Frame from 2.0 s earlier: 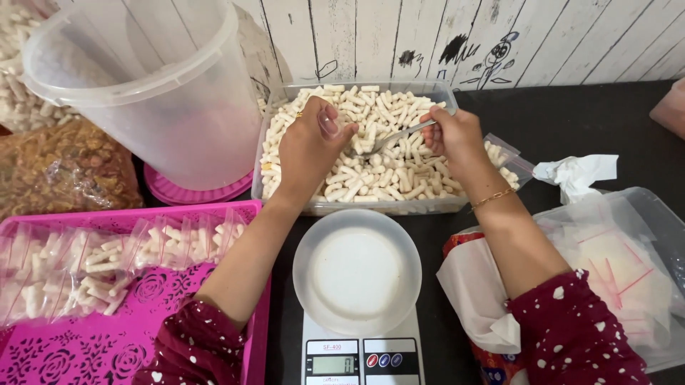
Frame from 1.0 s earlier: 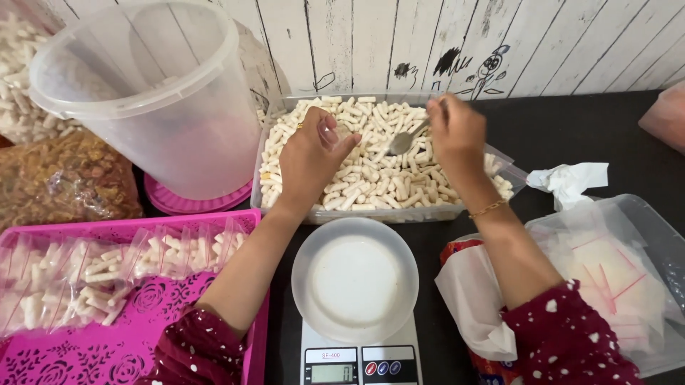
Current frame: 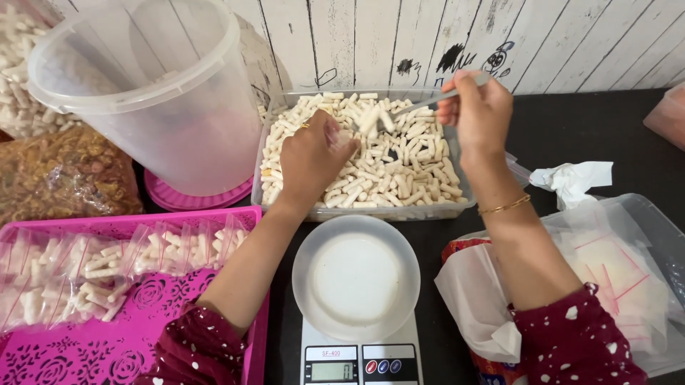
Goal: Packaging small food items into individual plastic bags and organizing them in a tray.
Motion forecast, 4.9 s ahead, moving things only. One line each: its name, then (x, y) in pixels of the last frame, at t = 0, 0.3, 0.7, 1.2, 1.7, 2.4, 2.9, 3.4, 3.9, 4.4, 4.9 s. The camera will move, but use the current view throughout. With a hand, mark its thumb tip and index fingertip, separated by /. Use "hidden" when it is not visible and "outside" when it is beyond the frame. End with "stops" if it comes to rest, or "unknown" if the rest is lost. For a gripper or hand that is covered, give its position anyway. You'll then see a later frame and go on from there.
metal spoon: (420, 105) (382, 111) (371, 113) (371, 114) (418, 126) (413, 124) (381, 108) (400, 91) (407, 135) (411, 125) (406, 97)
small clear zip bag: (340, 137) (337, 139) (332, 133) (333, 135) (326, 127) (325, 128) (339, 135) (334, 131) (327, 128) (325, 127) (336, 130)
left hand: (358, 144)/(333, 134) (356, 151)/(329, 139) (362, 133)/(325, 135) (366, 132)/(334, 124) (360, 130)/(327, 122) (355, 130)/(326, 124) (363, 141)/(332, 131) (361, 127)/(336, 126) (361, 128)/(330, 123) (357, 126)/(327, 122) (362, 133)/(334, 129)
right hand: (459, 78)/(446, 87) (402, 83)/(394, 106) (391, 94)/(384, 103) (400, 93)/(388, 103) (426, 98)/(426, 115) (445, 105)/(429, 115) (408, 84)/(395, 101) (446, 69)/(426, 78) (429, 114)/(418, 123) (442, 105)/(427, 115) (451, 72)/(440, 78)

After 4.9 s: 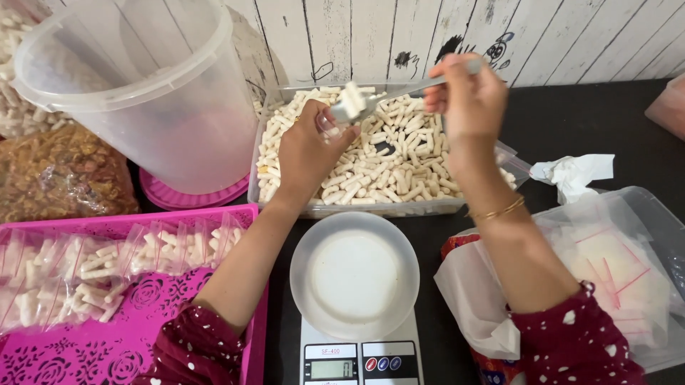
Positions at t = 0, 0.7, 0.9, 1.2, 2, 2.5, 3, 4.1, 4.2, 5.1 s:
metal spoon: (402, 91) (390, 88) (378, 100) (424, 86) (405, 130) (410, 109) (398, 134) (392, 86) (389, 94) (426, 114)
small clear zip bag: (332, 126) (330, 127) (329, 129) (320, 124) (321, 126) (321, 126) (321, 127) (328, 129) (326, 128) (374, 158)
left hand: (358, 129)/(330, 125) (363, 124)/(334, 122) (365, 126)/(337, 119) (352, 117)/(325, 117) (354, 123)/(324, 117) (353, 123)/(324, 117) (354, 123)/(325, 117) (359, 124)/(331, 124) (362, 129)/(334, 123) (382, 138)/(388, 110)
right hand: (448, 65)/(437, 71) (432, 66)/(417, 77) (412, 74)/(399, 88) (466, 58)/(450, 74) (438, 112)/(425, 121) (438, 84)/(431, 96) (426, 117)/(414, 125) (429, 57)/(414, 77) (423, 61)/(410, 84) (454, 94)/(446, 94)

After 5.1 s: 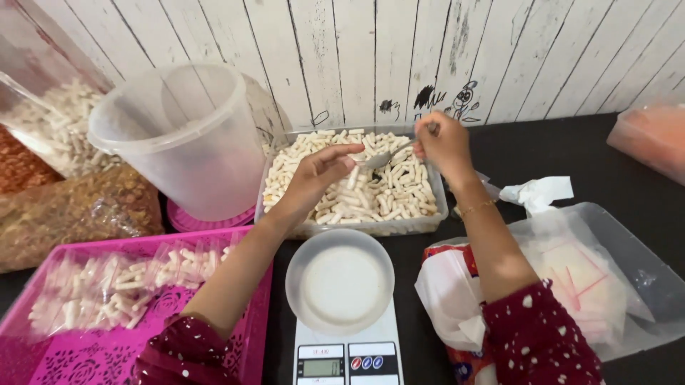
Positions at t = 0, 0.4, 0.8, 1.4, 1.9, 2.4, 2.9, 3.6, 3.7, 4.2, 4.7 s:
metal spoon: (400, 148) (395, 175) (386, 183) (364, 202) (364, 202) (364, 202) (371, 193) (379, 183) stops
small clear zip bag: (351, 180) (337, 220) (324, 241) (339, 246) (333, 254) (340, 243) (318, 209) (311, 177) (316, 175) (329, 180) (329, 180)
left hand: (355, 165)/(361, 144) (339, 198)/(348, 178) (330, 216)/(332, 201) (296, 210)/(291, 198) (293, 211)/(289, 201) (325, 237)/(324, 218) (326, 228)/(317, 204) (318, 186)/(324, 171) (319, 183)/(329, 172) (333, 190)/(335, 183) (333, 180)/(334, 187)
right hand: (420, 131)/(414, 131) (407, 171)/(408, 174) (327, 223)/(326, 212) (367, 221)/(371, 212) (363, 235)/(362, 227) (348, 228)/(347, 223) (345, 193)/(344, 181) (377, 183)/(375, 177) (375, 186)/(374, 181) (382, 189)/(379, 187) (382, 189)/(379, 187)

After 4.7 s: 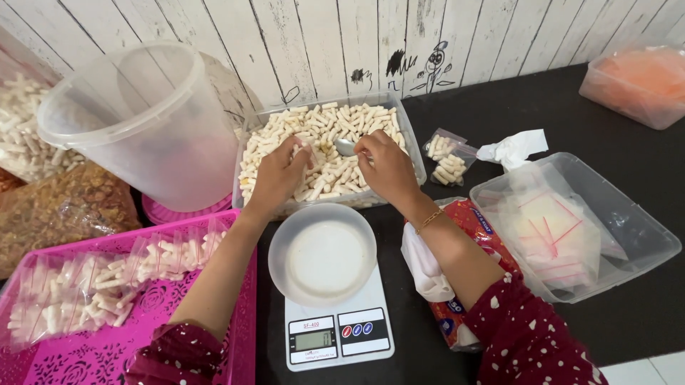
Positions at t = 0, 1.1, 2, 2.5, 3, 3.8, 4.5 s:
small clear zip bag: (305, 153) (317, 211) (326, 212) (316, 211) (300, 234) (113, 316) (124, 306)
left hand: (309, 152)/(311, 159) (252, 185)/(255, 159) (255, 213)/(255, 195) (276, 220)/(270, 200) (293, 231)/(288, 209) (76, 320)/(80, 331) (123, 290)/(64, 273)
right hand: (361, 157)/(357, 155) (327, 193)/(326, 188) (350, 187)/(346, 176) (331, 199)/(329, 196) (296, 221)/(297, 219) (439, 209)/(434, 196) (424, 261)/(414, 246)

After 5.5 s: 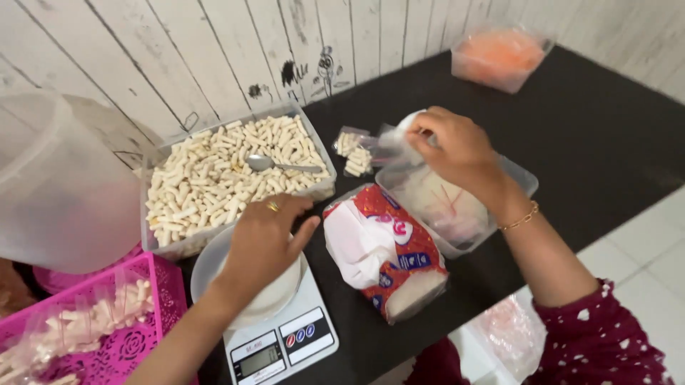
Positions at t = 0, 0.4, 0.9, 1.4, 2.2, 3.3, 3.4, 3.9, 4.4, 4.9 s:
metal spoon: (284, 166) (284, 166) (284, 166) (284, 166) (284, 166) (284, 166) (284, 166) (284, 166) (267, 139) (241, 170)
small clear zip bag: (394, 143) (248, 115) (231, 135) (239, 139) (213, 158) (232, 175) (234, 176) (191, 167) (177, 167) (162, 172)
left hand: (317, 220)/(309, 206) (240, 154)/(241, 142) (209, 153)/(209, 148) (213, 158)/(220, 150) (208, 156)/(206, 149) (239, 179)/(221, 158) (251, 181)/(227, 162) (220, 166)/(186, 163) (208, 157)/(179, 160) (188, 150)/(160, 158)
right hand: (408, 138)/(415, 140) (261, 100)/(263, 106) (240, 116)/(239, 118) (251, 117)/(252, 121) (212, 159)/(209, 152) (214, 182)/(214, 181) (218, 189)/(216, 179) (283, 158)/(292, 162) (271, 121)/(275, 123) (240, 142)/(243, 146)

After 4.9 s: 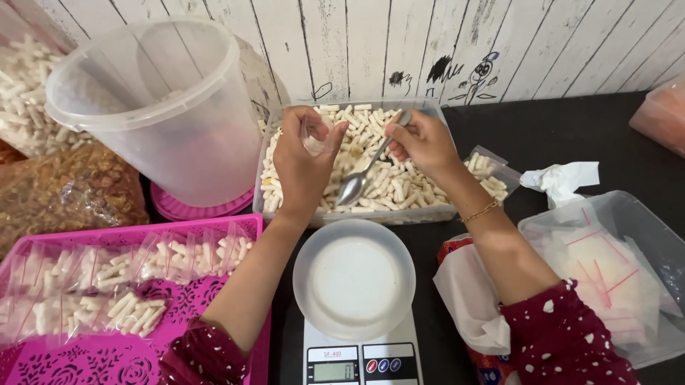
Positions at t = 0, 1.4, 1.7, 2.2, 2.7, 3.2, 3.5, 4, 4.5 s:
metal spoon: (375, 157) (415, 116) (379, 122) (425, 90) (407, 134) (404, 133) (412, 103) (385, 74) (409, 78)
small clear zip bag: (314, 139) (342, 155) (339, 150) (331, 144) (324, 145) (324, 141) (329, 143) stops
left hand: (347, 124)/(318, 124) (353, 170)/(333, 160) (365, 162)/(332, 150) (364, 147)/(329, 141) (351, 149)/(325, 141) (345, 144)/(323, 138) (351, 149)/(326, 140) (364, 150)/(331, 141) (356, 151)/(329, 142)
right hand: (388, 128)/(389, 133) (447, 91)/(442, 99) (400, 99)/(394, 113) (461, 72)/(448, 87) (416, 127)/(411, 134) (429, 122)/(423, 127) (449, 90)/(442, 99) (417, 75)/(408, 89) (445, 69)/(437, 85)

